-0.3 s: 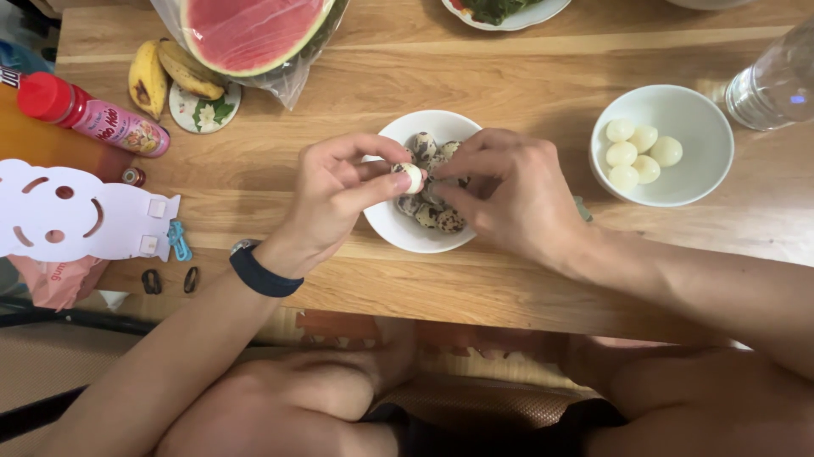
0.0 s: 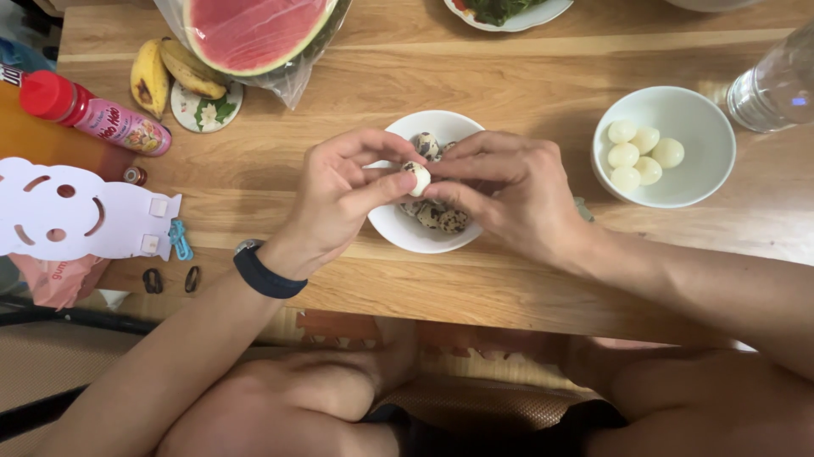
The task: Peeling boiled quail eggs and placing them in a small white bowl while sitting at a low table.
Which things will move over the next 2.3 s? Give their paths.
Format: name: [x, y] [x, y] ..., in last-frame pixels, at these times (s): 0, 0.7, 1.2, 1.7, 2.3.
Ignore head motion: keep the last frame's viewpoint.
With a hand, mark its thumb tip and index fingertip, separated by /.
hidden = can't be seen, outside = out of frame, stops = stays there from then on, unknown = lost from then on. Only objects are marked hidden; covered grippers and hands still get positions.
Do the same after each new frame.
partly peeled quail egg: [416, 179] [427, 192] [428, 201] [426, 194] [370, 235]
left hand: [409, 179]/[411, 150] [421, 197]/[425, 158] [422, 210]/[437, 156] [423, 200]/[436, 178] [417, 197]/[411, 176]
right hand: [433, 195]/[430, 172] [444, 182]/[442, 168] [441, 190]/[446, 175] [443, 187]/[452, 171] [452, 172]/[452, 162]

